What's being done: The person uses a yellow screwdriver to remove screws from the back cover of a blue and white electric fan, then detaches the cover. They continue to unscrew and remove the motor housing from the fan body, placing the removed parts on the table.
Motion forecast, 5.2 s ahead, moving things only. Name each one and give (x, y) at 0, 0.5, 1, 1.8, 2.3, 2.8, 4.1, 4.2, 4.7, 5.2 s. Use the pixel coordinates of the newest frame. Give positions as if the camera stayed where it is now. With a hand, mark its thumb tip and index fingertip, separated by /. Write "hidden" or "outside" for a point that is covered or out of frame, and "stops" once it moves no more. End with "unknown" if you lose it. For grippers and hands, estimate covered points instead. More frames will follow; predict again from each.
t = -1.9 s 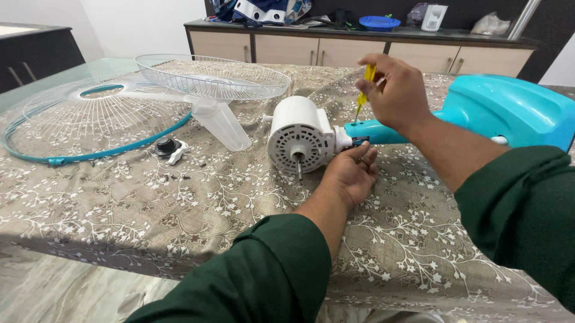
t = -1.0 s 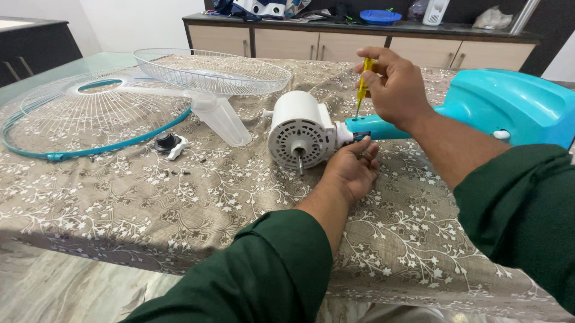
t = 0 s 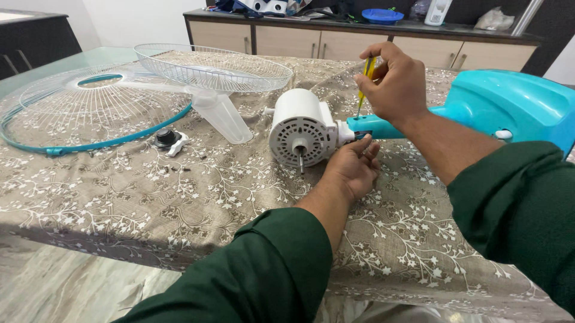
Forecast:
yellow screwdriver: (365, 85) (370, 80) (371, 80) (368, 81) (375, 83) (377, 81) (369, 79) (367, 78) (360, 78) (370, 77)
blue and white fan body: (392, 131) (395, 130) (387, 133) (395, 131) (392, 131) (393, 131) (430, 119) (396, 131) (394, 128) (436, 118)
right hand: (357, 80)/(366, 59) (365, 85)/(371, 52) (358, 79)/(372, 49) (364, 89)/(371, 53) (362, 91)/(387, 54) (360, 92)/(390, 52) (361, 84)/(372, 50) (366, 81)/(370, 49) (352, 84)/(364, 50) (361, 80)/(379, 49)

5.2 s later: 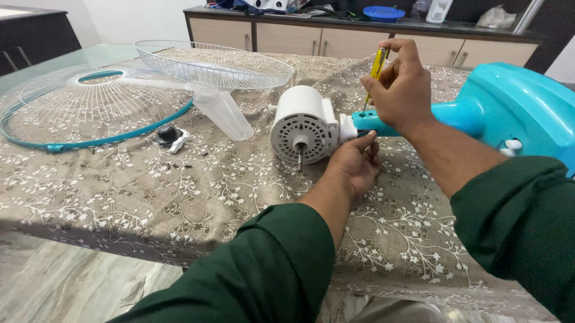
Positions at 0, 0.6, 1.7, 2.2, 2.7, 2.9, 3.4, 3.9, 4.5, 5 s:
yellow screwdriver: (374, 75) (379, 80) (382, 75) (369, 74) (380, 77) (418, 74) (411, 150) (395, 136) (233, 144) (231, 152)
blue and white fan body: (440, 117) (441, 123) (401, 129) (404, 128) (435, 119) (399, 123) (430, 122) (430, 122) (430, 122) (420, 125)
left hand: (373, 133)/(371, 136) (364, 128)/(370, 134) (375, 132)/(372, 135) (377, 131)/(373, 133) (375, 132)/(372, 136) (373, 132)/(371, 135) (380, 137)/(384, 141) (384, 164)/(382, 144) (222, 158)/(212, 147) (295, 141)/(294, 166)
right hand: (364, 78)/(383, 47) (370, 79)/(392, 48) (374, 76)/(389, 46) (367, 76)/(367, 47) (367, 80)/(387, 51) (406, 70)/(440, 46) (415, 138)/(437, 134) (418, 136)/(410, 140) (424, 135)/(412, 143) (457, 110)/(418, 122)

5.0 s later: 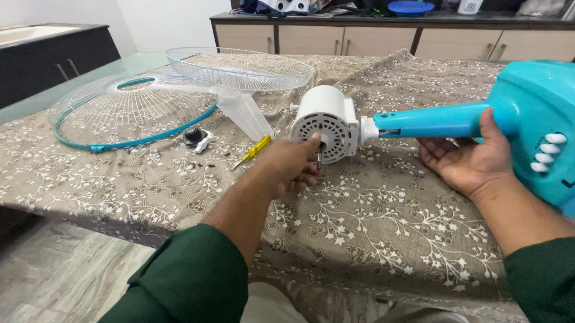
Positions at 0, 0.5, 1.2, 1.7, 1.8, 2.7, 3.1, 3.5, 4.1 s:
blue and white fan body: (445, 121) (450, 121) (497, 107) (488, 104) (487, 105) (468, 115) stops
left hand: (315, 138)/(314, 163) (321, 124)/(328, 149) (384, 112)/(371, 134) (381, 115)/(372, 136) (385, 119)/(373, 139) (227, 141)/(219, 131) (205, 163)/(204, 160) (209, 164)/(200, 165) (207, 161)/(201, 157)
right hand: (484, 106)/(443, 119) (509, 107)/(470, 116) (560, 112)/(516, 109) (473, 108)/(447, 119) (438, 121)/(433, 120) (548, 102)/(469, 120) (319, 177)/(323, 161) (321, 182)/(329, 167) (323, 179)/(330, 166)

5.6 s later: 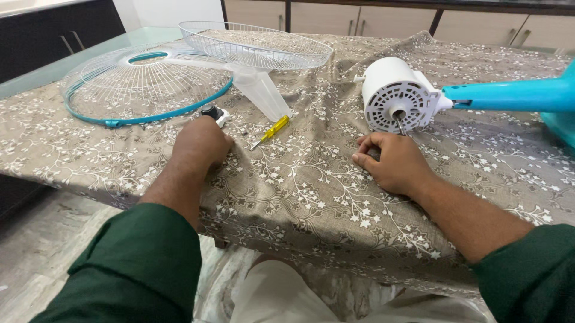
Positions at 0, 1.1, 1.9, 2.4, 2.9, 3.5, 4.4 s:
left hand: (230, 142)/(213, 138) (259, 140)/(248, 138) (276, 123)/(272, 121) (397, 166)/(392, 161) (290, 124)/(283, 123) (251, 134)/(245, 130) (404, 154)/(396, 158)
right hand: (355, 159)/(364, 155) (363, 144)/(366, 146) (360, 147)/(365, 149) (416, 170)/(420, 165) (408, 173)/(414, 164) (407, 174)/(415, 170) (405, 165)/(407, 148)

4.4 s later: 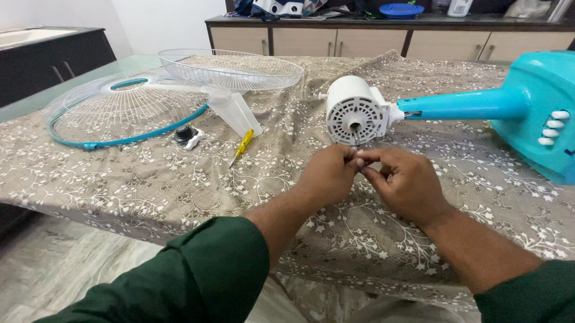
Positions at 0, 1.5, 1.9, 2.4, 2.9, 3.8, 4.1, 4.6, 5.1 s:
blue and white fan body: (463, 105) (458, 101) (459, 97) (439, 89) (434, 94) (465, 101) (467, 104) (466, 108) (461, 107)
left hand: (361, 161)/(356, 165) (362, 146)/(347, 81) (369, 127)/(370, 121) (374, 39)/(371, 54) (387, 69)/(361, 60) (370, 133)/(378, 74) (375, 125)/(367, 64) (367, 130)/(343, 73) (360, 110)/(375, 133)
right hand: (360, 171)/(361, 156) (380, 141)/(380, 138) (394, 132)/(399, 130) (402, 133)/(415, 123) (431, 118)/(423, 131) (433, 82)/(420, 94) (435, 84)/(420, 97) (433, 90)/(428, 100) (432, 91)/(420, 101)

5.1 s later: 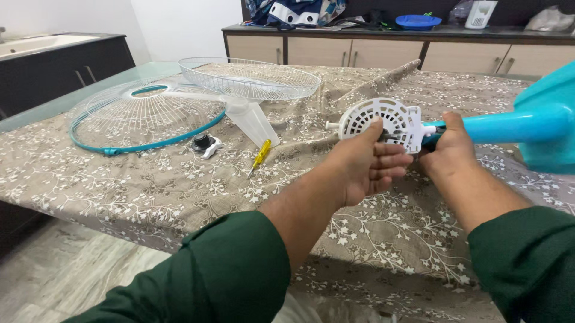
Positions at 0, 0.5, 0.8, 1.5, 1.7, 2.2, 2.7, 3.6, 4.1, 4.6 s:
left hand: (375, 128)/(390, 153) (388, 117)/(406, 118) (392, 119)/(402, 122) (401, 117)/(408, 116) (398, 118)/(406, 118) (402, 105)/(413, 108) (396, 104)/(408, 110) (395, 107)/(401, 113) (394, 108)/(400, 115) (394, 112)/(401, 120)
right hand: (450, 109)/(436, 119) (456, 123)/(480, 125) (393, 163)/(436, 94) (395, 132)/(412, 91) (394, 134)/(412, 93) (396, 143)/(413, 96) (391, 146)/(407, 94) (391, 157)/(418, 99) (419, 128)/(417, 125) (404, 126)/(400, 131)

